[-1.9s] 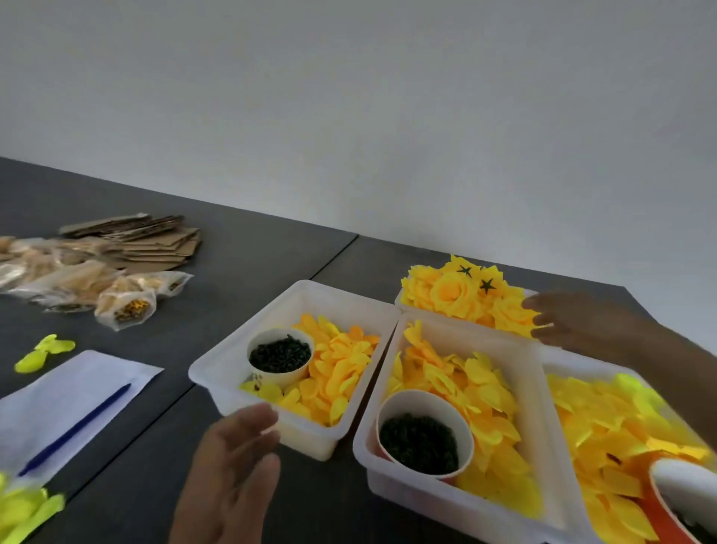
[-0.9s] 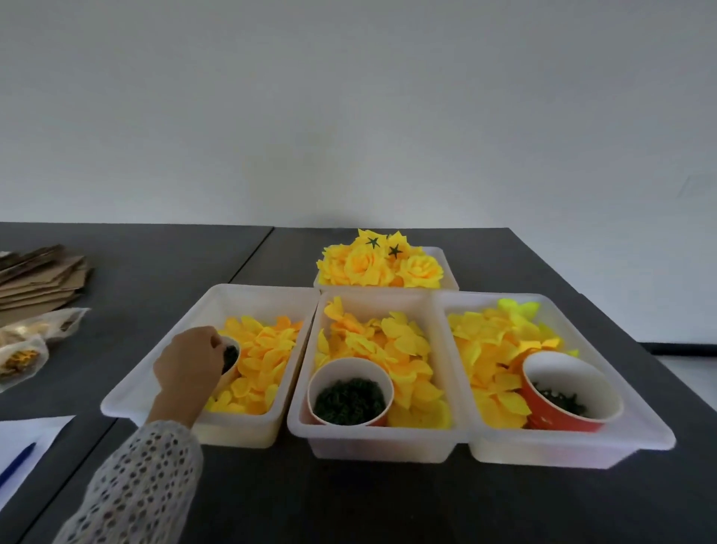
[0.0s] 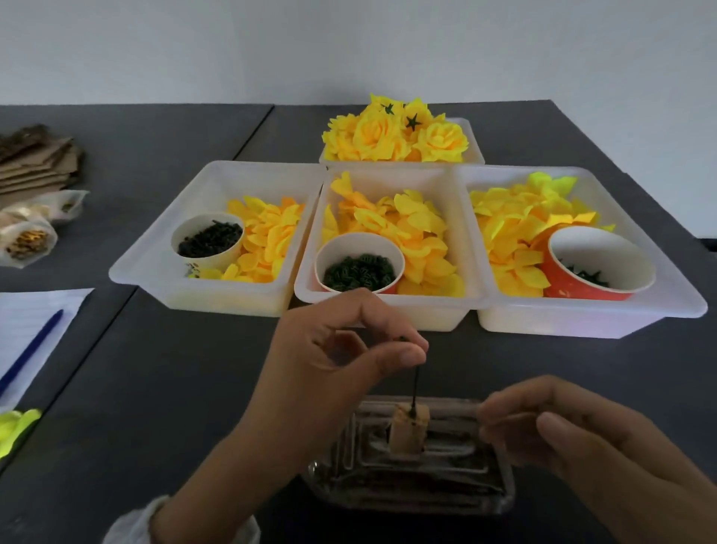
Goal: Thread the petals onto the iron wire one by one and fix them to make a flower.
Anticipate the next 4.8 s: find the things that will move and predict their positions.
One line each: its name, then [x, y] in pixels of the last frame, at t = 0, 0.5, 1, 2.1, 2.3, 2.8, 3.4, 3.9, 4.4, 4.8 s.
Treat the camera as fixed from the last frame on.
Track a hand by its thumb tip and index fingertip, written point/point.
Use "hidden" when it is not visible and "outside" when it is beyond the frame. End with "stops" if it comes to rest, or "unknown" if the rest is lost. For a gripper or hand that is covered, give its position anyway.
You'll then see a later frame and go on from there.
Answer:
small dark green plastic stem piece: [412, 343] [423, 355] [408, 350] [412, 399] [412, 406] stops
small yellow four-lobed petal: hidden hidden hidden hidden hidden hidden [269, 185] [424, 269] [422, 355] [422, 364]
left hand: [423, 348]/[424, 346] [450, 356]/[439, 352] [433, 353]/[428, 343] [432, 413]/[428, 394] [314, 281]/[323, 264] [272, 233]/[274, 232] [248, 151]/[254, 156] [337, 218]/[392, 270] [393, 325]/[406, 305] [385, 340]/[397, 307]
right hand: [544, 431]/[481, 407] [564, 468]/[490, 445] [547, 428]/[480, 413] [441, 261]/[433, 260] [390, 251]/[382, 255] [406, 294]/[392, 299] [386, 266]/[373, 250] [442, 279]/[455, 285] [448, 346]/[465, 346] [450, 354]/[479, 364]

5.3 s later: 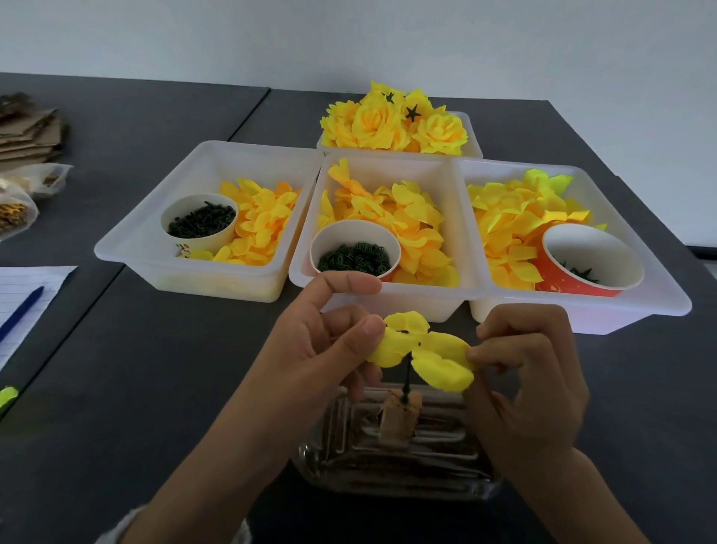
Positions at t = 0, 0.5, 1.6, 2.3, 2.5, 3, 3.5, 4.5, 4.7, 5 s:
small yellow four-lobed petal: [417, 347] [413, 369] [413, 394] stops
small dark green plastic ring: hidden hidden hidden hidden hidden hidden [375, 234] [406, 344] [402, 343] [402, 350]
left hand: [384, 324]/[388, 288] [375, 346]/[385, 315] [454, 373]/[456, 379] [455, 395]/[420, 387] [454, 385]/[416, 390] [453, 388]/[417, 404] [454, 382]/[420, 392] stops
right hand: [453, 337]/[479, 348] [453, 342]/[473, 360] [461, 247]/[449, 250] [355, 266]/[345, 262] [359, 271]/[349, 266] [346, 253]/[368, 260] [377, 242]/[373, 233] [396, 371]/[403, 348] [388, 368]/[395, 346] [394, 373]/[396, 353]

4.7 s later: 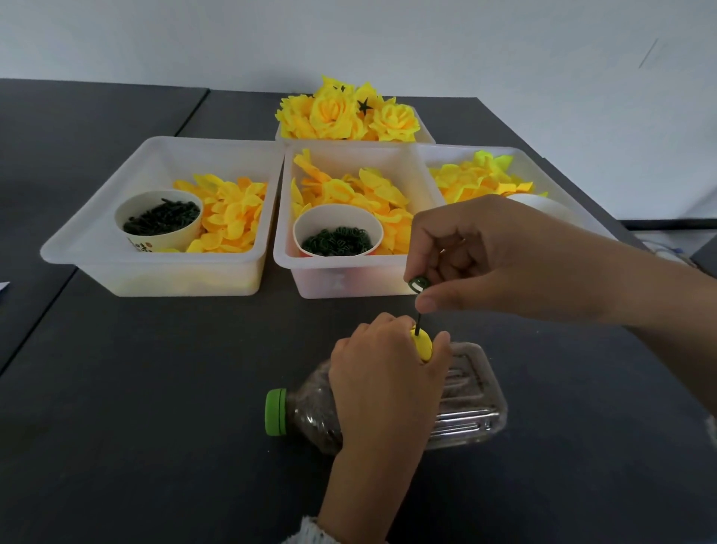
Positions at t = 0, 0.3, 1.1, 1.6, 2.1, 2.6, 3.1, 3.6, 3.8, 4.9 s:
small yellow four-lobed petal: [421, 344] [421, 344] [423, 357] [417, 361] [421, 355] [413, 361] stops
small dark green plastic ring: [419, 285] [418, 293] hidden hidden [417, 342] stops
yellow petal with four rounded lobes: hidden hidden hidden hidden hidden [423, 153] [432, 219] [427, 271] [428, 266] [432, 263]
yellow petal with four rounded lobes: hidden hidden hidden hidden hidden [423, 153] [432, 219] [427, 271] [428, 266] [432, 263]
left hand: [453, 339]/[420, 350] [451, 336]/[420, 347] [451, 340]/[421, 344] [447, 337]/[420, 351] [461, 343]/[420, 335] [362, 235]/[351, 223] [388, 227]/[406, 251] [385, 279]/[408, 297] [407, 270]/[408, 297] [421, 262]/[425, 298]
right hand: [410, 310]/[413, 289] [413, 317]/[414, 296] [395, 337]/[409, 338] [390, 338]/[403, 337] [385, 210]/[388, 208] [446, 111]/[441, 148] [466, 163]/[428, 207] [459, 231]/[440, 262] [466, 217]/[452, 256] [484, 251]/[549, 176]

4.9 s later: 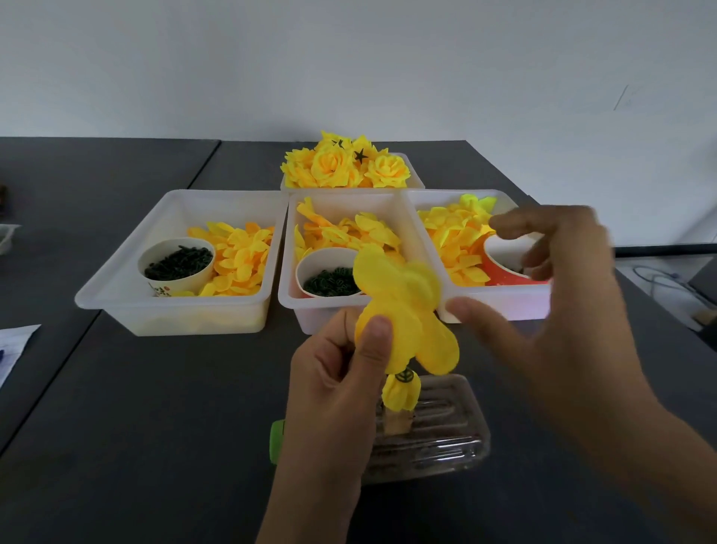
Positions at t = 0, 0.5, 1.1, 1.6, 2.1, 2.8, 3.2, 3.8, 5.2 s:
yellow petal with four rounded lobes: [406, 311] [432, 406] [466, 522] [505, 495] [453, 494] [433, 368] [410, 324] [416, 335] [415, 407]
yellow petal with four rounded lobes: [406, 311] [430, 400] [466, 507] [561, 417] [629, 320] [542, 404] [500, 352] [509, 369] [538, 371]
left hand: [393, 312]/[403, 338] [435, 389]/[447, 404] outside/[486, 502] [510, 521]/[480, 507] [438, 506]/[444, 468] [421, 349]/[388, 321] [370, 328]/[372, 315] [358, 332]/[379, 328] [334, 362]/[336, 340]
right hand: [440, 303]/[487, 245] [426, 459]/[419, 374] [467, 482]/[494, 473] [555, 361]/[541, 388] [635, 296]/[636, 307] [468, 361]/[471, 374] [433, 313]/[440, 335] [445, 310]/[444, 341] [493, 310]/[487, 329]

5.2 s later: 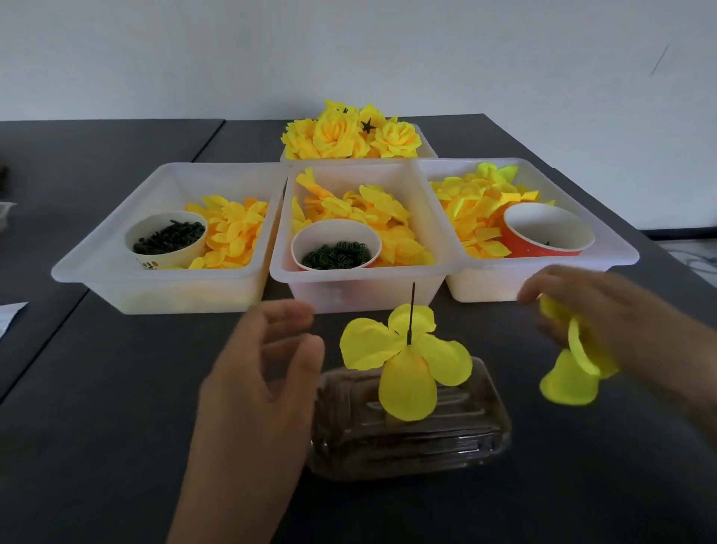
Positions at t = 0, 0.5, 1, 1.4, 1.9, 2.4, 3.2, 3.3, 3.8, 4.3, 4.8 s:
yellow petal with four rounded lobes: [575, 350] [554, 401] [504, 527] [417, 316] [421, 297] [408, 311] [410, 358] stops
large yellow petal with four pointed lobes: hidden hidden hidden hidden hidden hidden hidden hidden [480, 197] [448, 215] [410, 295]

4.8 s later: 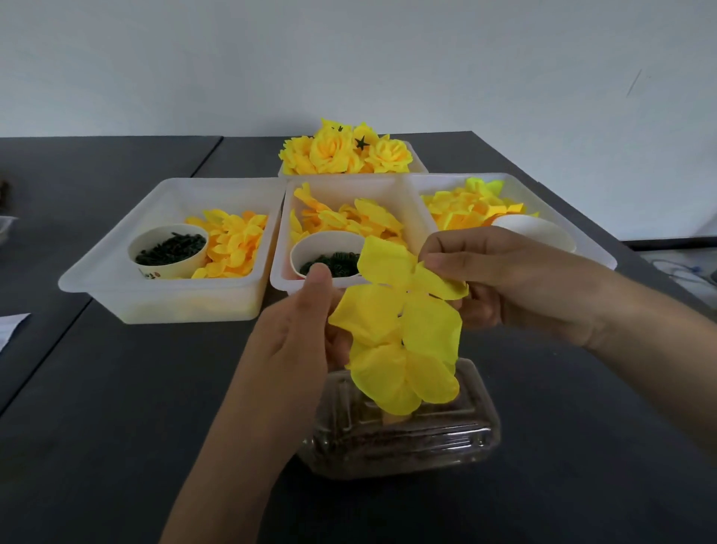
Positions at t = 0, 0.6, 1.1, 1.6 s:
large yellow petal with four pointed lobes: [403, 296] [414, 277] [413, 286] [406, 286]
left hand: [332, 252]/[354, 320] [352, 256]/[341, 309] [360, 255]/[342, 305] [361, 263]/[353, 308]
right hand: [424, 266]/[438, 285] [459, 250]/[469, 312] [444, 277]/[489, 320] [436, 278]/[477, 320]

